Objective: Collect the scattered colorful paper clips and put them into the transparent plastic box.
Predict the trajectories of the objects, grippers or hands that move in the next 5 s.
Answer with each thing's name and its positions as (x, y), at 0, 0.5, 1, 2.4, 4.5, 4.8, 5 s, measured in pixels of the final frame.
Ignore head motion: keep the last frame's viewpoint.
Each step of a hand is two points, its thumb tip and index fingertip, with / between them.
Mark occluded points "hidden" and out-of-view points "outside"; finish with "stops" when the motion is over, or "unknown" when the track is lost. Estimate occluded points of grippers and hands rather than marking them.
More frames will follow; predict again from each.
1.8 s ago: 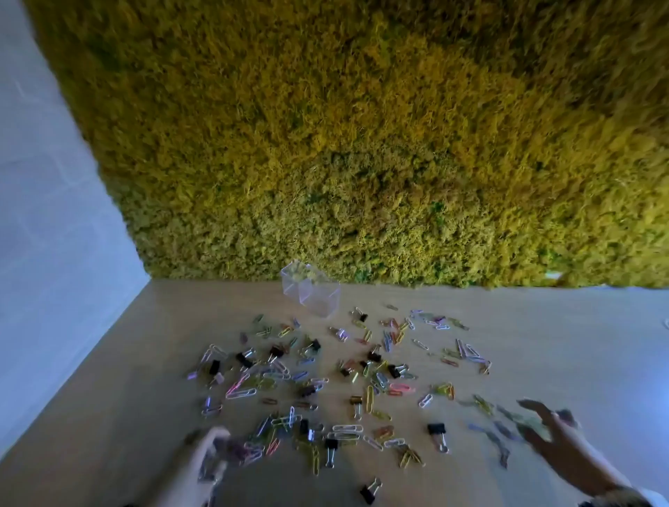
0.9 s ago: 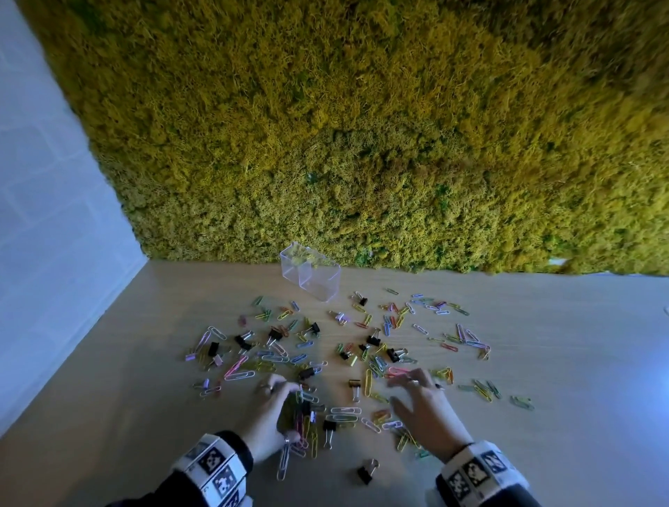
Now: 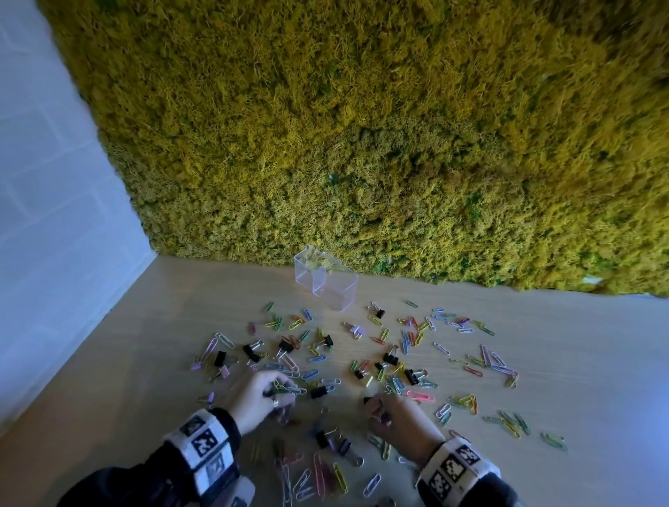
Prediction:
bunch of colorful paper clips: (284, 390) (297, 316) (330, 265) hidden hidden hidden hidden
bunch of colorful paper clips: (376, 413) (347, 266) hidden hidden hidden hidden hidden
bunch of colorful paper clips: hidden hidden hidden hidden hidden (291, 340) (305, 285)
bunch of colorful paper clips: hidden hidden hidden hidden (370, 274) (345, 261) hidden
left hand: (295, 394)/(296, 390) (297, 305)/(306, 307) (325, 264)/(329, 261) (295, 414)/(292, 377) unknown
right hand: (365, 419)/(363, 420) (348, 263)/(347, 261) (340, 288)/(349, 269) (484, 391)/(482, 381) (366, 272)/(363, 267) (344, 261)/(345, 256) (338, 283)/(351, 259)

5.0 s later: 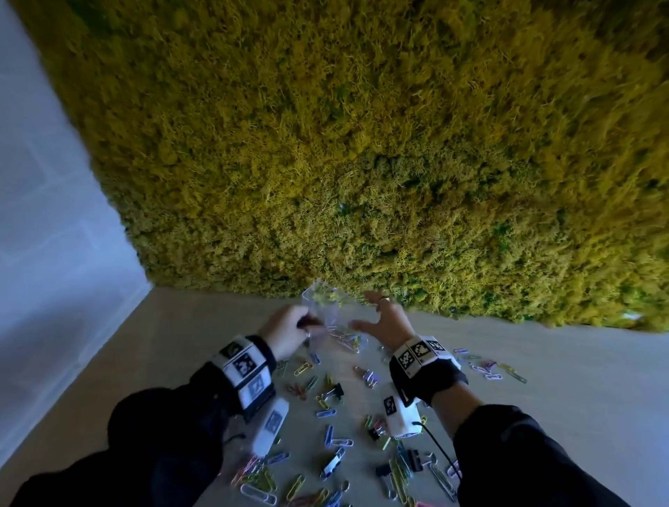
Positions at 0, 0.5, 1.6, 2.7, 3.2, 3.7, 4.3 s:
transparent plastic box: (334, 317) (340, 323) (334, 321) (334, 321) (334, 321) (331, 321) (350, 348)
bunch of colorful paper clips: (313, 329) (343, 310) hidden hidden hidden hidden hidden
bunch of colorful paper clips: hidden hidden (441, 472) (423, 484) (372, 328) (338, 337) hidden
bunch of colorful paper clips: hidden hidden hidden (304, 476) (295, 462) (287, 418) (344, 330)
left hand: (319, 327)/(323, 323) (339, 310)/(349, 299) (303, 431)/(323, 413) (306, 487)/(310, 471) (291, 470)/(304, 465) (291, 419)/(293, 411) (341, 328)/(349, 318)
right hand: (349, 324)/(363, 295) (365, 330)/(375, 307) (428, 471)/(419, 457) (418, 492)/(406, 476) (365, 318)/(362, 316) (344, 342)/(360, 314) (361, 358)/(359, 324)

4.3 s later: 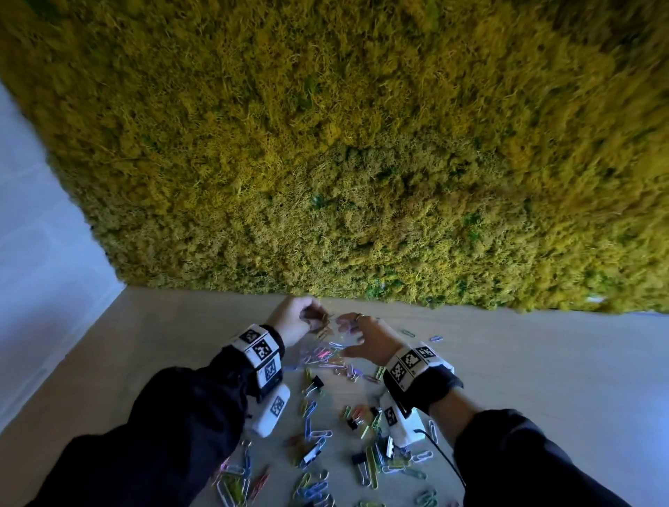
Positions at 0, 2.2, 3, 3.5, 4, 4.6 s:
transparent plastic box: (327, 341) (307, 347) stops
bunch of colorful paper clips: hidden outside (250, 493) (249, 378) (314, 312) hidden
bunch of colorful paper clips: hidden outside (280, 493) (330, 365) (339, 322) hidden
left hand: (318, 321)/(326, 311) outside (234, 487)/(257, 473) (258, 390)/(266, 376) (311, 320)/(317, 305) (213, 418)/(227, 395)
right hand: (339, 350)/(337, 317) outside (280, 502)/(286, 479) (323, 368)/(324, 369) (339, 330)/(337, 317) (326, 435)/(322, 427)

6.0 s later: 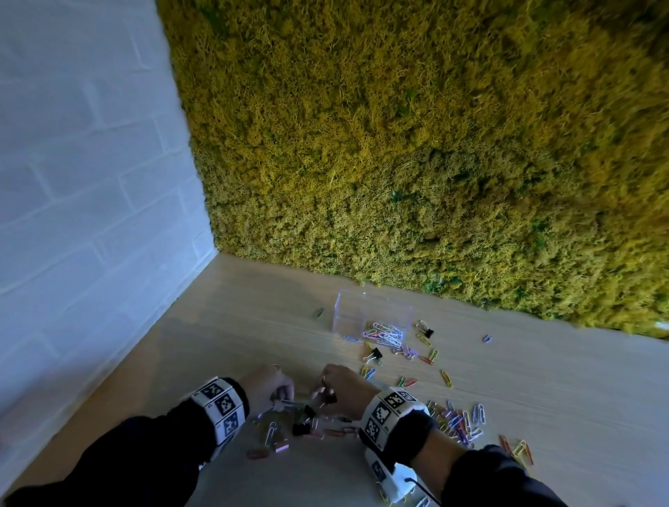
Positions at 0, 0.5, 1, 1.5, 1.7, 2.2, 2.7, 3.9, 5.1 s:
bunch of colorful paper clips: (286, 402) (295, 393) (286, 358) (354, 304) (392, 302) hidden hidden hidden hidden
bunch of colorful paper clips: (320, 396) (332, 386) (333, 379) (335, 385) (350, 392) (406, 297) hidden hidden hidden
left hand: (283, 401)/(291, 398) (282, 390)/(288, 383) (281, 365)/(285, 366) (353, 312)/(351, 310) (386, 303)/(386, 302) (356, 297)/(366, 288) (312, 353)/(330, 325) (398, 446)/(396, 397) (344, 394)/(357, 382)
right hand: (321, 404)/(317, 392) (337, 384)/(333, 388) (334, 379)/(329, 382) (338, 384)/(333, 386) (354, 398)/(344, 396) (409, 293)/(405, 292) (431, 361)/(424, 335) (457, 474)/(449, 408) (456, 445)/(448, 444)

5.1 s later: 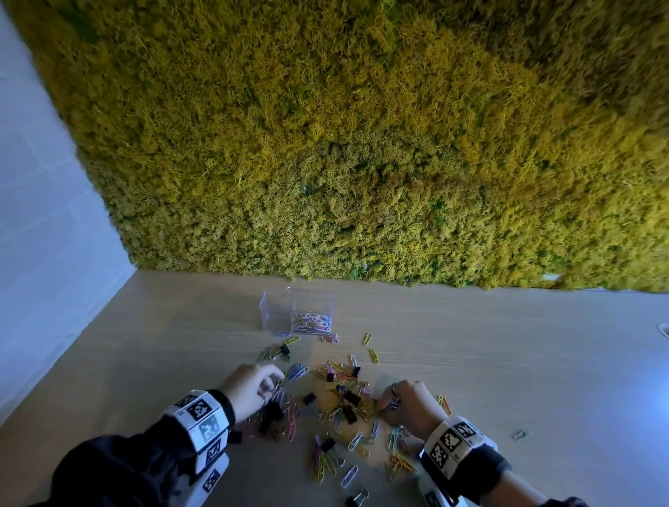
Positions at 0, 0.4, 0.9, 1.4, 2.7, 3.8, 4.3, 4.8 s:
bunch of colorful paper clips: (391, 405) (391, 403) (391, 403) (393, 394) hidden (386, 416) (385, 413) (381, 389)
left hand: (272, 387)/(286, 373) (289, 429)/(310, 396) (298, 415)/(315, 388) (296, 398)/(309, 391) (324, 413)/(339, 390) (307, 388)/(315, 382) (315, 402)/(324, 372) (318, 376)/(324, 365)
right hand: (381, 412)/(373, 412) (384, 414)/(381, 411) (387, 414)/(378, 413) (386, 405)/(382, 402) (379, 385)/(375, 377) (379, 422)/(363, 417) (375, 419)/(365, 412) (378, 387)/(373, 386)

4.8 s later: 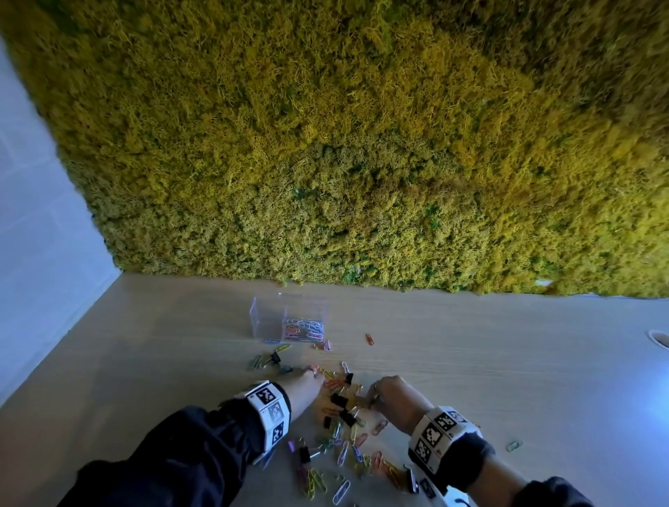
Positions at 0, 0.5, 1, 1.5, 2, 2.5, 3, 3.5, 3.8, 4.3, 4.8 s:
bunch of colorful paper clips: (373, 398) (313, 300) (304, 325) hidden hidden hidden hidden hidden hidden hidden hidden
bunch of colorful paper clips: hidden hidden hidden hidden hidden hidden hidden (380, 452) (385, 449) (376, 435) (384, 428)
large black binder clip: (411, 480) (411, 480) (411, 480) (411, 480) (411, 480) (411, 480) (402, 476) (355, 476) stops
left hand: (309, 385)/(315, 374) (294, 305)/(298, 300) (265, 320)/(273, 311) (214, 441)/(209, 417) (217, 473)/(210, 438) (239, 460)/(214, 414) (249, 485)/(242, 441) (325, 501)/(328, 430) (324, 470)/(331, 425) (335, 444)/(344, 421) (336, 424)/(334, 416)
right hand: (371, 397)/(365, 395) (311, 303)/(310, 297) (400, 331)/(391, 332) (436, 421)/(438, 433) (440, 457)/(441, 449) (437, 452)/(450, 432) outside/(389, 468) (352, 496)/(355, 447) (376, 483)/(361, 436) (377, 441)/(371, 441) (381, 434)/(378, 432)

